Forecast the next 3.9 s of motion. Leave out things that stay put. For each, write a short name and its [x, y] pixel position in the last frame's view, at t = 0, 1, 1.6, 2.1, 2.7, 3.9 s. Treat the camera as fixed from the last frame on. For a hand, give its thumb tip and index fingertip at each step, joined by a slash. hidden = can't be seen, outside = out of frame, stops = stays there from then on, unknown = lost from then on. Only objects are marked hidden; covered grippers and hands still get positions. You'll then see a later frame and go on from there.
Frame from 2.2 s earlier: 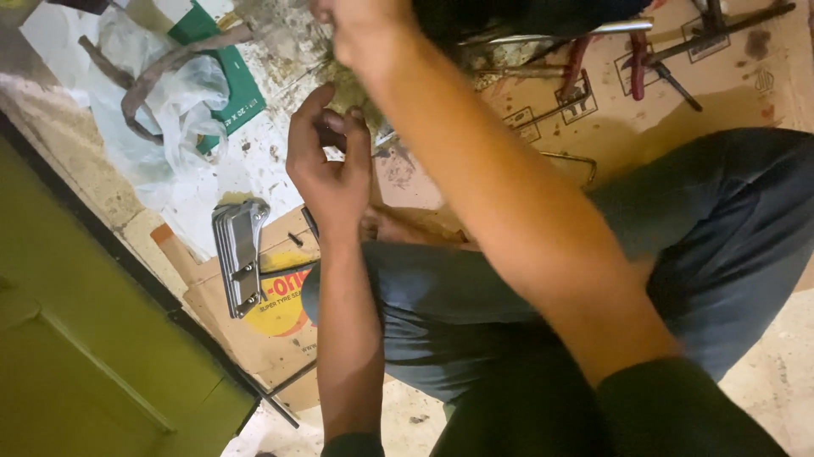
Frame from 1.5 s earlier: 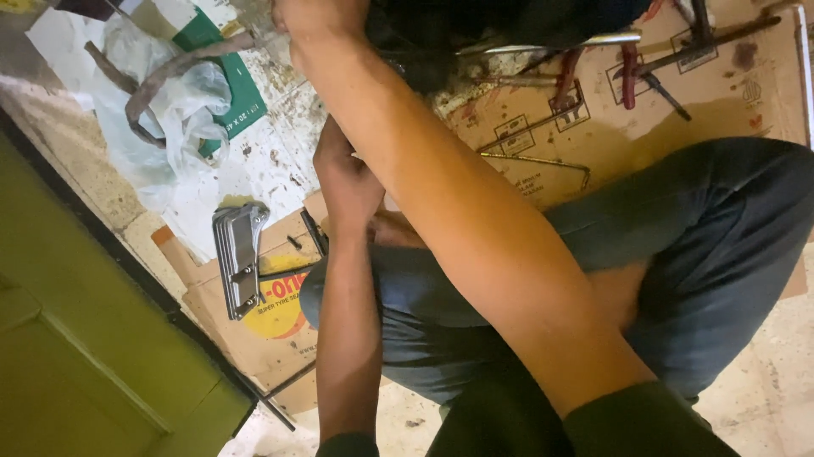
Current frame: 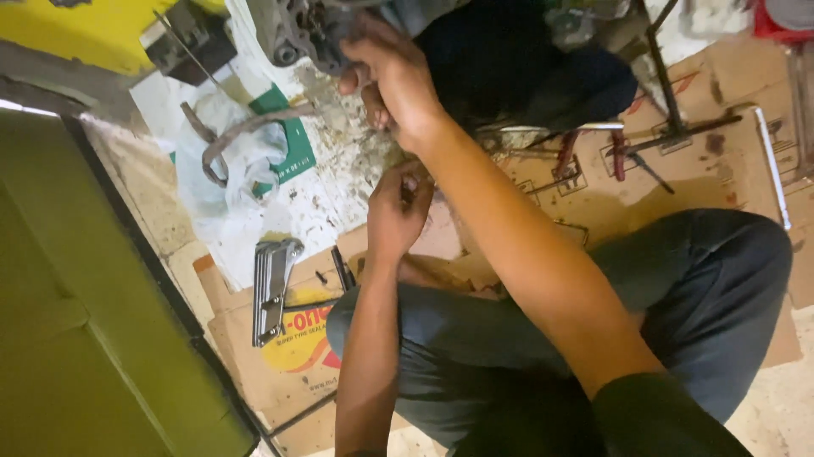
left hand: [426, 185]/[417, 166] [423, 207]/[415, 173] [439, 196]/[433, 178] [451, 200]/[446, 188] [458, 196]/[455, 178] [419, 203]/[422, 197]
right hand: [357, 45]/[343, 20] [581, 203]/[559, 186] [725, 15]/outside outside [720, 19]/outside [512, 167]/[497, 175]

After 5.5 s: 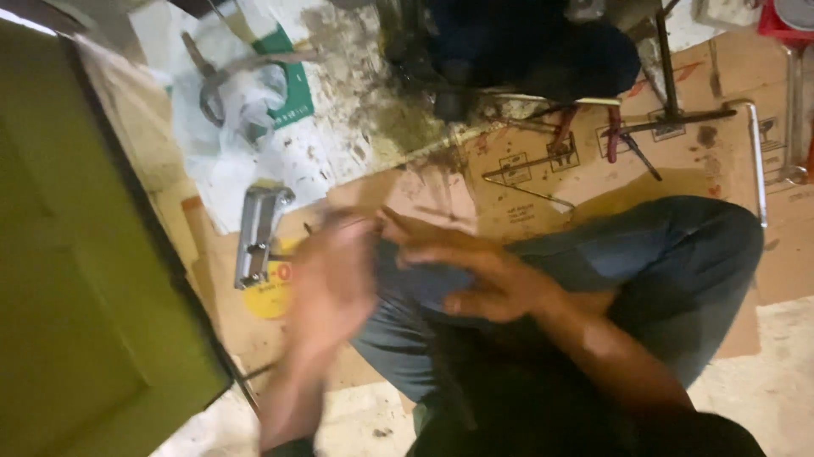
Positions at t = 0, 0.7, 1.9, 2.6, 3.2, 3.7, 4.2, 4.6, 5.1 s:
black T-handle socket wrench: [413, 317] [564, 220] [525, 270] [475, 217] [479, 179] [487, 121] [486, 120] [491, 104] [461, 98]
left hand: [316, 246]/[331, 237] [430, 147]/[436, 126] [406, 138]/[411, 124] [397, 89]/[407, 96] [405, 54]/[414, 52] [400, 2]/[407, 40] [410, 3]/[414, 23] outside/[412, 4] [458, 94]/[494, 109]
right hand: [441, 299]/[410, 264] [592, 320]/[565, 264] [564, 374]/[551, 297] [503, 325]/[514, 261] [507, 305]/[513, 233] [501, 215]/[501, 134] [493, 200]/[491, 120] [507, 197]/[494, 105] [504, 174]/[476, 115]

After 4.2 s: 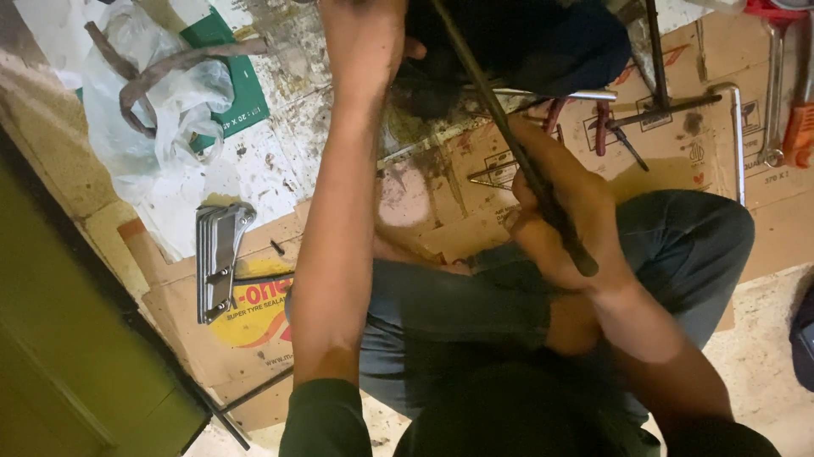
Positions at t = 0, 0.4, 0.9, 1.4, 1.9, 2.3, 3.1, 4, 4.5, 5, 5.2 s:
black T-handle socket wrench: [499, 117] [506, 99] [474, 97] [485, 101] [503, 91] [505, 96] [514, 91] [510, 75] stops
left hand: outside outside [479, 99]/[513, 108] [504, 96]/[532, 117] [531, 92]/[542, 131] [567, 118]/[569, 169] [573, 108]/[565, 161] [558, 94]/[567, 140] [544, 91]/[565, 129] [533, 82]/[565, 109] [530, 76]/[560, 106]
right hand: [517, 220]/[513, 125] [537, 220]/[522, 111] [535, 195]/[496, 119] [609, 201]/[573, 146] [567, 223]/[566, 225] [574, 236]/[543, 236] [521, 299]/[535, 272] [563, 253]/[593, 192] [580, 263]/[612, 186] [565, 269]/[595, 199] [535, 296]/[557, 221]

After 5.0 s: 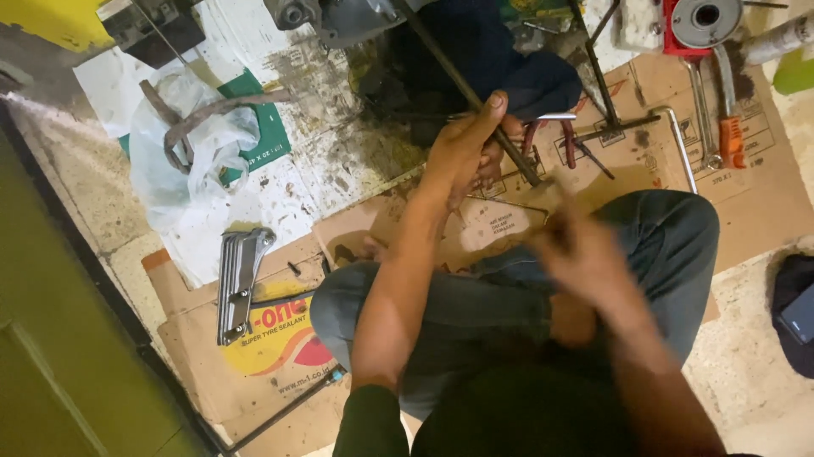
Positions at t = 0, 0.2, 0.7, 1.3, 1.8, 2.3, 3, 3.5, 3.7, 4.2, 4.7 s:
black T-handle socket wrench: [471, 96] [470, 95] [468, 98] [478, 91] [465, 101] [464, 94] [471, 101] [468, 103] [466, 97] [469, 107] [471, 126]
left hand: [488, 105]/[515, 127] [485, 100]/[511, 124] [476, 98]/[511, 117] [450, 84]/[515, 112] [463, 102]/[501, 103] [469, 100]/[500, 104] [466, 83]/[493, 98] [461, 83]/[490, 98] [459, 82]/[490, 97] [456, 82]/[488, 97] [446, 92]/[473, 101]
right hand: [537, 246]/[548, 185] [516, 270]/[520, 194] [524, 256]/[533, 204] [542, 245]/[556, 171] [513, 273]/[507, 225] [510, 278]/[505, 212] [544, 231]/[567, 147] [546, 233]/[571, 150] [506, 255]/[510, 192] [524, 206]/[542, 174] [520, 187]/[517, 203]

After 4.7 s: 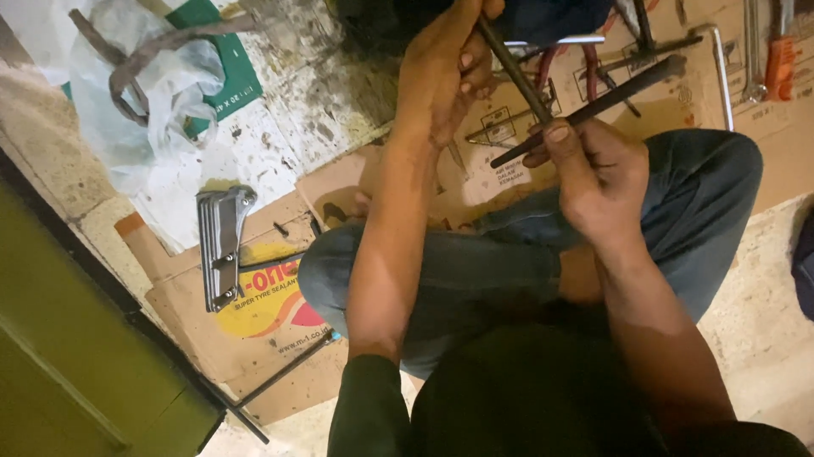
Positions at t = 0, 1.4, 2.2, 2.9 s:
black T-handle socket wrench: [496, 48] [480, 4] [486, 72] [573, 176]
left hand: outside/[501, 11] outside/[505, 3] [410, 55]/[401, 24] [424, 113]/[436, 86]
right hand: [552, 133]/[545, 152] [535, 65]/[514, 74] [565, 161]/[567, 183] [696, 252]/[680, 225]

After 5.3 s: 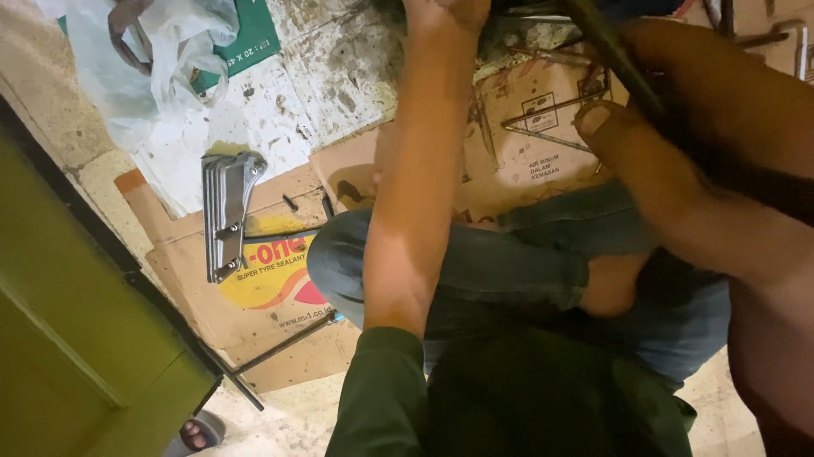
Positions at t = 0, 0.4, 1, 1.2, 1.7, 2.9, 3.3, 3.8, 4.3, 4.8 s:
black T-handle socket wrench: [610, 53] [558, 48] [503, 67] [496, 66] [518, 67] [527, 78] [529, 80] [530, 74] stops
right hand: [610, 127]/[602, 47] [557, 130]/[558, 59] [571, 126]/[519, 110] [649, 152]/[582, 124] [586, 178]/[592, 202] [627, 169]/[608, 179] [593, 180]/[595, 179] [591, 184]/[559, 209] [596, 243]/[630, 139] [541, 261]/[546, 211]

